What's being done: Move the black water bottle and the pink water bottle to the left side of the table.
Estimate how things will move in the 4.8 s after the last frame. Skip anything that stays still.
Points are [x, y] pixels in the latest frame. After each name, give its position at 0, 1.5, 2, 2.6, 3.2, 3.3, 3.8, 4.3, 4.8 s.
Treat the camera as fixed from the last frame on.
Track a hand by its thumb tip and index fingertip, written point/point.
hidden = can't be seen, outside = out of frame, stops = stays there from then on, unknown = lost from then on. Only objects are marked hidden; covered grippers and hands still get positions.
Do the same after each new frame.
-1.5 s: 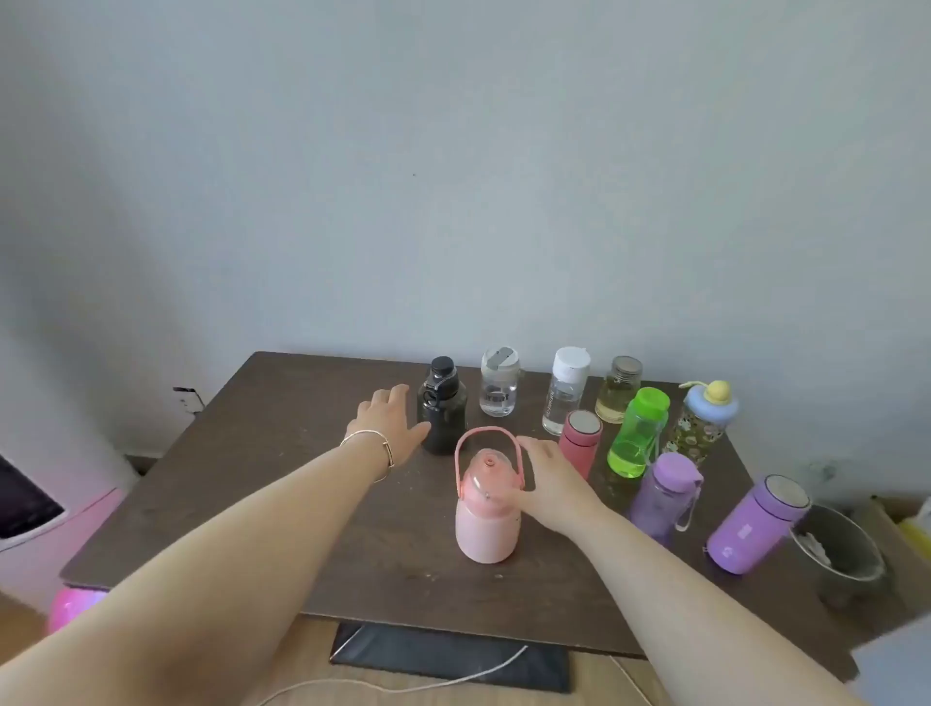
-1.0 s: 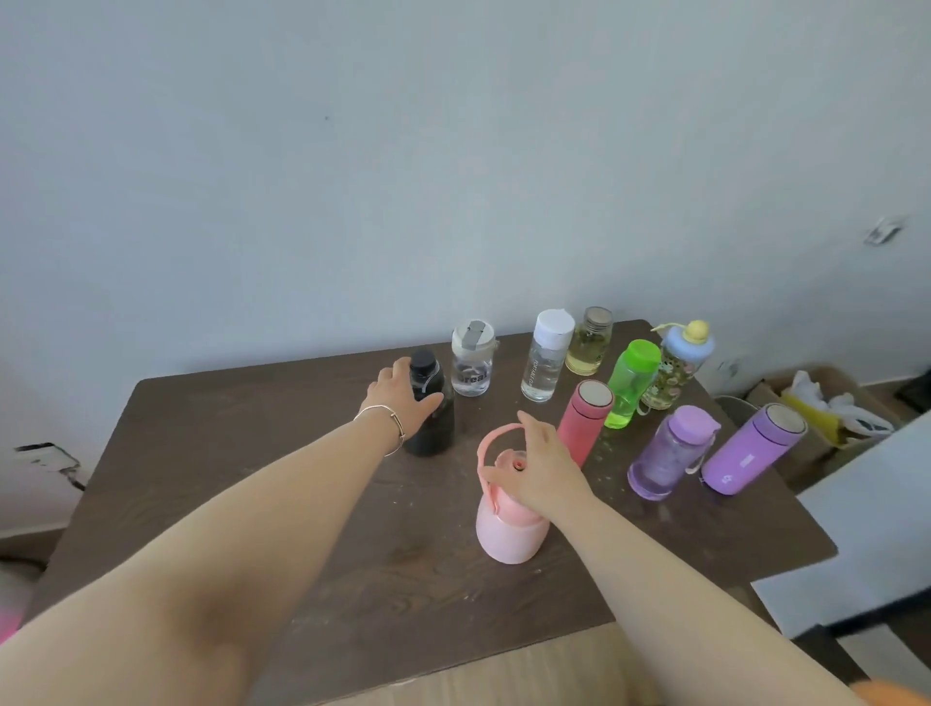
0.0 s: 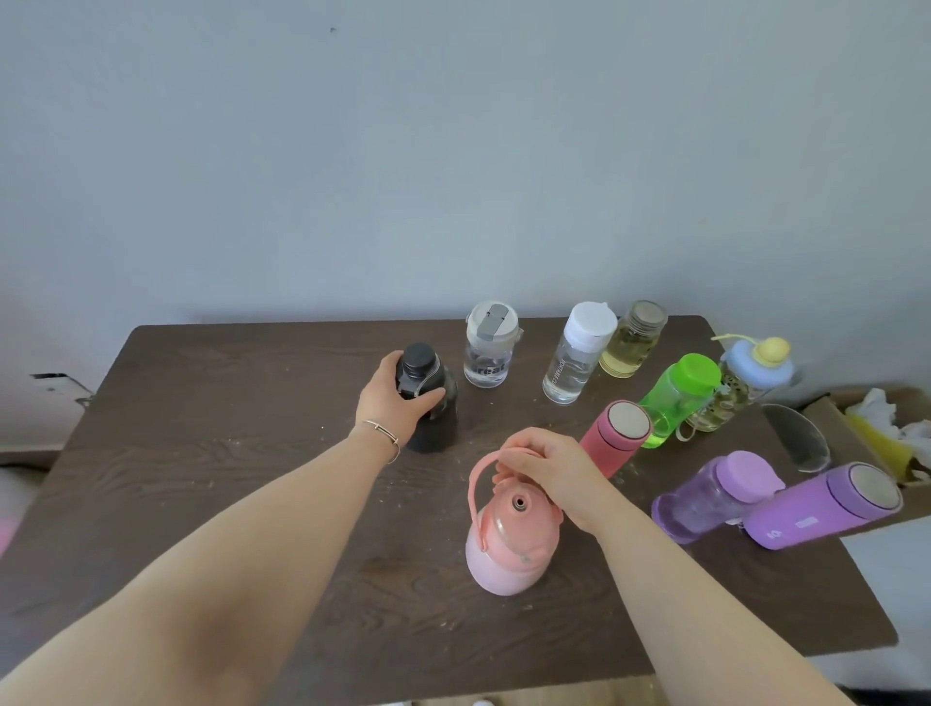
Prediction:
black water bottle: [426, 402] [95, 355] [129, 322] [153, 323] [158, 327] stops
pink water bottle with handle: [514, 537] [233, 403] [238, 339] [251, 329] [251, 327] [253, 327] [237, 322] stops
left hand: [440, 391]/[406, 354] [77, 339]/[56, 306] [113, 305]/[93, 278] [140, 302]/[119, 278] [144, 307]/[111, 274] [142, 305]/[100, 271] [102, 306]/[69, 254] [100, 357]/[62, 298] [245, 445]/[205, 379]
right hand: [504, 457]/[502, 458] [215, 324]/[216, 327] [218, 259]/[219, 265] [233, 249]/[232, 254] [229, 244]/[233, 250] [227, 247]/[240, 249] [196, 307]/[209, 276] [219, 372]/[235, 324] [392, 460]/[416, 402]

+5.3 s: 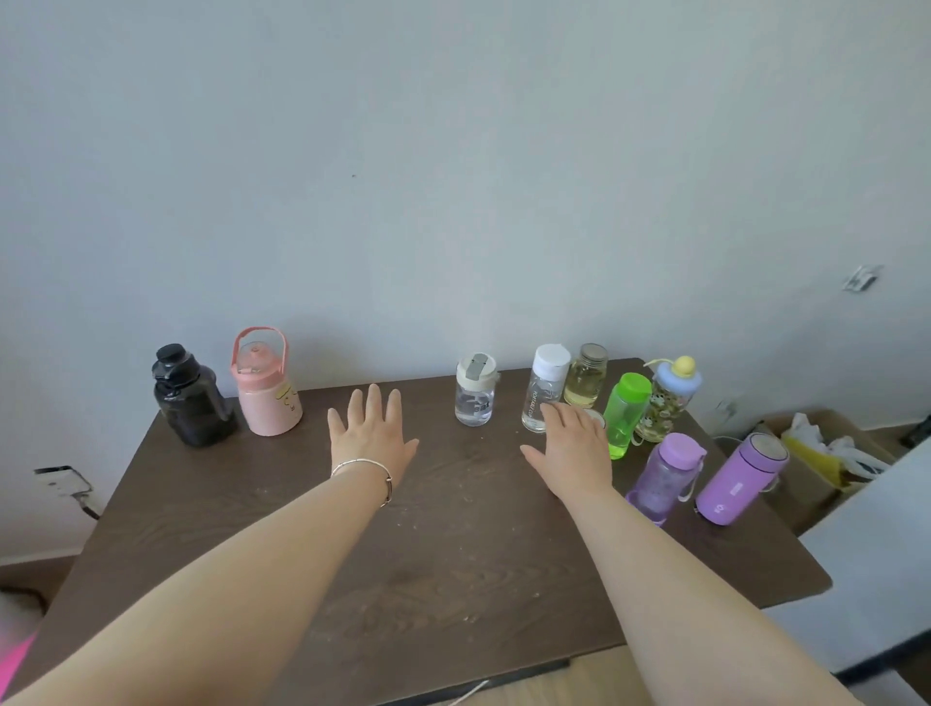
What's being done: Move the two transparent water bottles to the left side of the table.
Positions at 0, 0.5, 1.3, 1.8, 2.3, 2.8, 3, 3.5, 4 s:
clear bottle with grey flip lid: [476, 390] [476, 390] [481, 390] [468, 392] [412, 405] [311, 447] [258, 471] [173, 473] [174, 459]
clear bottle with white lid: [544, 387] [544, 387] [542, 388] [545, 382] [505, 392] [427, 426] [388, 438] [301, 437] [252, 432]
left hand: [414, 433]/[390, 385] [459, 377]/[443, 339] [493, 382]/[472, 353] [482, 379]/[460, 351] [424, 390]/[398, 358] [325, 434]/[285, 396] [270, 459]/[217, 419] [161, 459]/[114, 423] [148, 445]/[123, 410]
right hand: [524, 451]/[546, 412] [546, 385]/[570, 363] [533, 373]/[552, 341] [535, 363]/[558, 335] [491, 371]/[519, 341] [409, 409]/[434, 364] [366, 422]/[390, 374] [264, 424]/[298, 376] [211, 420]/[244, 386]

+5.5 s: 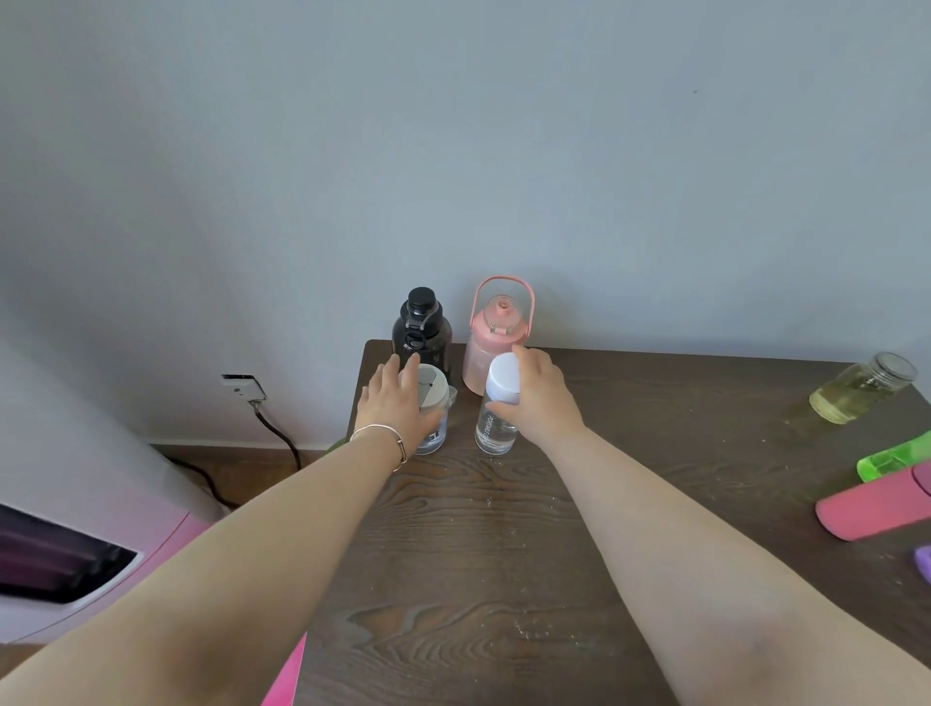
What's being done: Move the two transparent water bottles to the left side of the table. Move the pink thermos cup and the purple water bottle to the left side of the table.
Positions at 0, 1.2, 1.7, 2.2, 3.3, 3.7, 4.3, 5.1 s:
pink thermos cup: [877, 504] [877, 504] [877, 504] [877, 504] [901, 513] [874, 524] [676, 507] [424, 492]
translucent purple water bottle: [922, 562] [922, 562] [922, 562] [922, 562] outside outside [783, 482] [549, 466]
left hand: [444, 405]/[410, 354] [776, 511]/[768, 434] outside outside outside [918, 540]/[899, 463] [708, 516]/[675, 440] [449, 495]/[409, 430]
right hand: [489, 406]/[515, 346] [917, 561]/outside outside outside outside outside [837, 510]/[890, 451] [541, 479]/[581, 420]

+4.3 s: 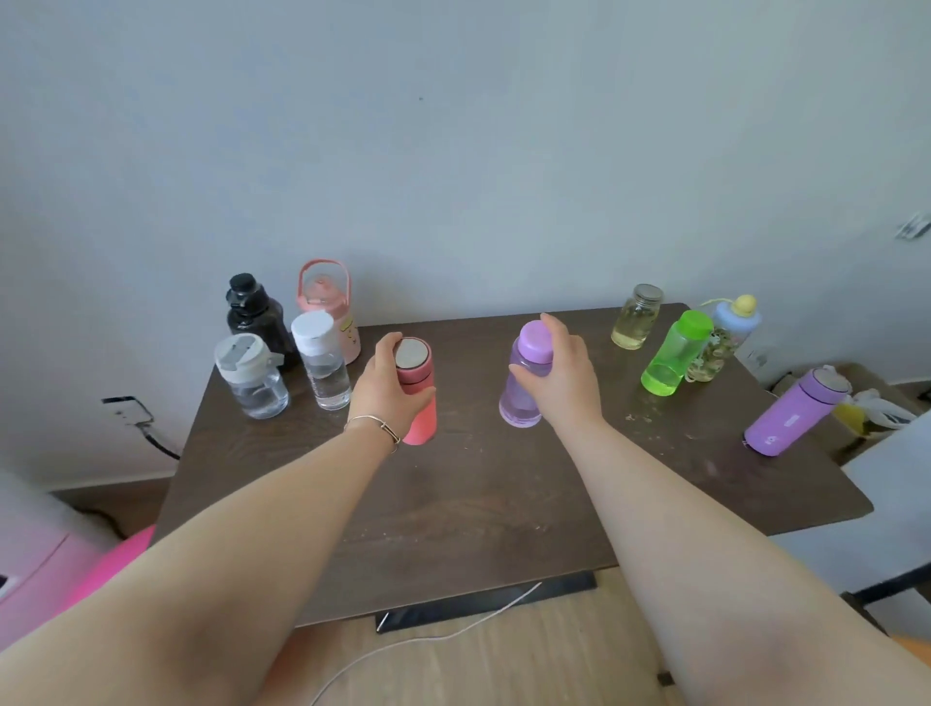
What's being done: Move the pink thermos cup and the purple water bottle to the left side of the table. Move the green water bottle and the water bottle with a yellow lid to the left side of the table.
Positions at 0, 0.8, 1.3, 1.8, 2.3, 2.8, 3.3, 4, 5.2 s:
pink thermos cup: [416, 392] [205, 411] [209, 417] [224, 420] [233, 423] [240, 434] stops
translucent purple water bottle: [527, 374] [331, 392] [316, 407] [319, 411] [320, 413] [319, 415] [325, 411] stops
left hand: [430, 389]/[398, 336] [228, 407]/[190, 361] [225, 413]/[190, 376] [237, 418]/[204, 380] [244, 424]/[212, 380] [240, 427]/[214, 380] [249, 411]/[240, 354] [440, 398]/[431, 348] [669, 335]/[656, 291]
right hand: [515, 367]/[544, 319] [304, 385]/[332, 335] [289, 401]/[312, 354] [290, 406]/[315, 360] [293, 413]/[316, 364] [296, 417]/[314, 364] [331, 414]/[337, 360] [536, 407]/[562, 369] [761, 344]/[793, 328]

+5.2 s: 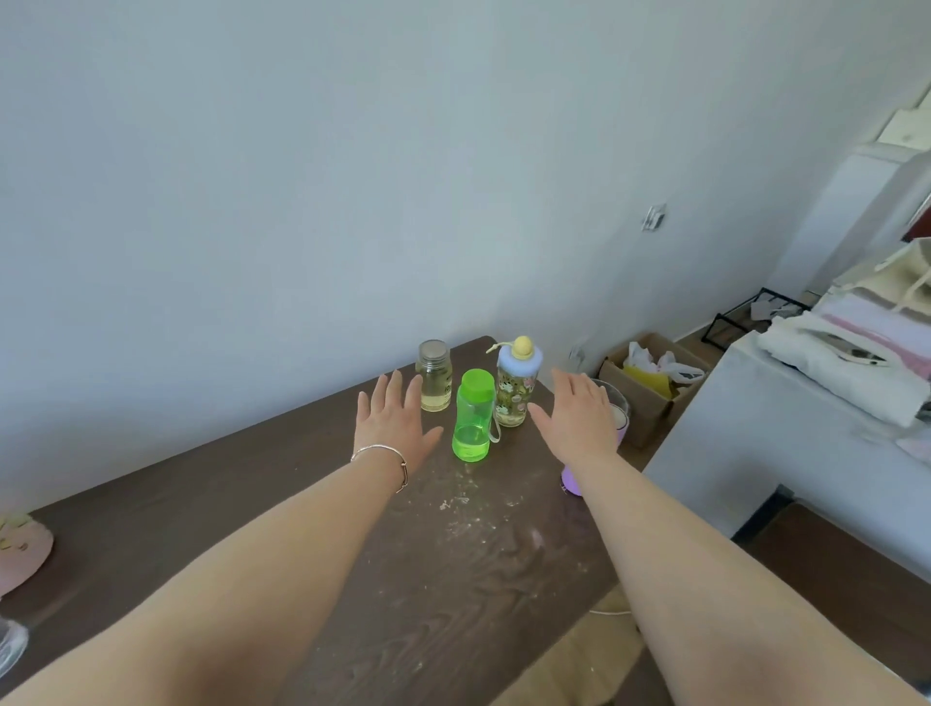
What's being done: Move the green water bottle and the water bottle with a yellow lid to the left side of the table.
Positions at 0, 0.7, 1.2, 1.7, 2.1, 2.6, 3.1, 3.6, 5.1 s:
green water bottle: [473, 416] [475, 418] [474, 419] [438, 426] [396, 443] [343, 521] outside outside outside
patterned bottle with yellow and blue lid: [515, 381] [514, 377] [512, 375] [498, 390] [474, 414] [445, 481] [334, 621] outside outside
left hand: [439, 423]/[413, 373] [485, 404]/[453, 369] [491, 404]/[467, 378] [454, 412]/[432, 386] [409, 434]/[381, 406] [362, 517]/[317, 486] outside/[115, 689] outside outside
right hand: [534, 405]/[559, 376] [503, 371]/[532, 351] [497, 369]/[523, 346] [484, 382]/[510, 355] [455, 409]/[486, 372] [423, 482]/[448, 428] [299, 642]/[329, 546] outside outside

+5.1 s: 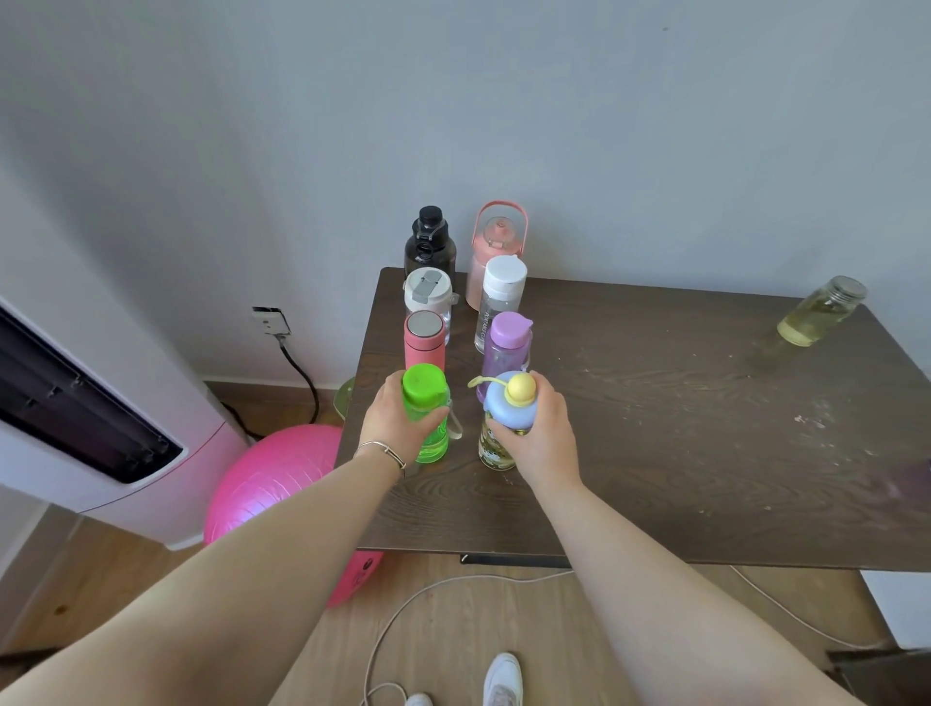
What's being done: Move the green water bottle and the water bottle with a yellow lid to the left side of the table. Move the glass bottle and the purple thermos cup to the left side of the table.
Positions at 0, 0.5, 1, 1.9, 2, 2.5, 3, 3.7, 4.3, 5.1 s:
green water bottle: [426, 413] [427, 415] [437, 431] [437, 431] [437, 431] hidden hidden hidden hidden hidden
glass bottle with grey lid: [820, 311] [820, 311] [820, 311] [820, 311] [820, 311] [820, 311] [820, 311] [825, 305] [812, 311] [847, 328]
left hand: [446, 410]/[411, 378] [450, 411]/[409, 367] [492, 385]/[460, 325] [821, 403]/[804, 342] [860, 411]/[842, 349] outside outside/[915, 299] [865, 318]/[830, 278] [854, 320]/[814, 290] [894, 338]/[855, 304]
right hand: [489, 425]/[527, 376] [491, 431]/[528, 376] [568, 424]/[596, 373] [917, 443]/outside outside outside outside outside outside outside

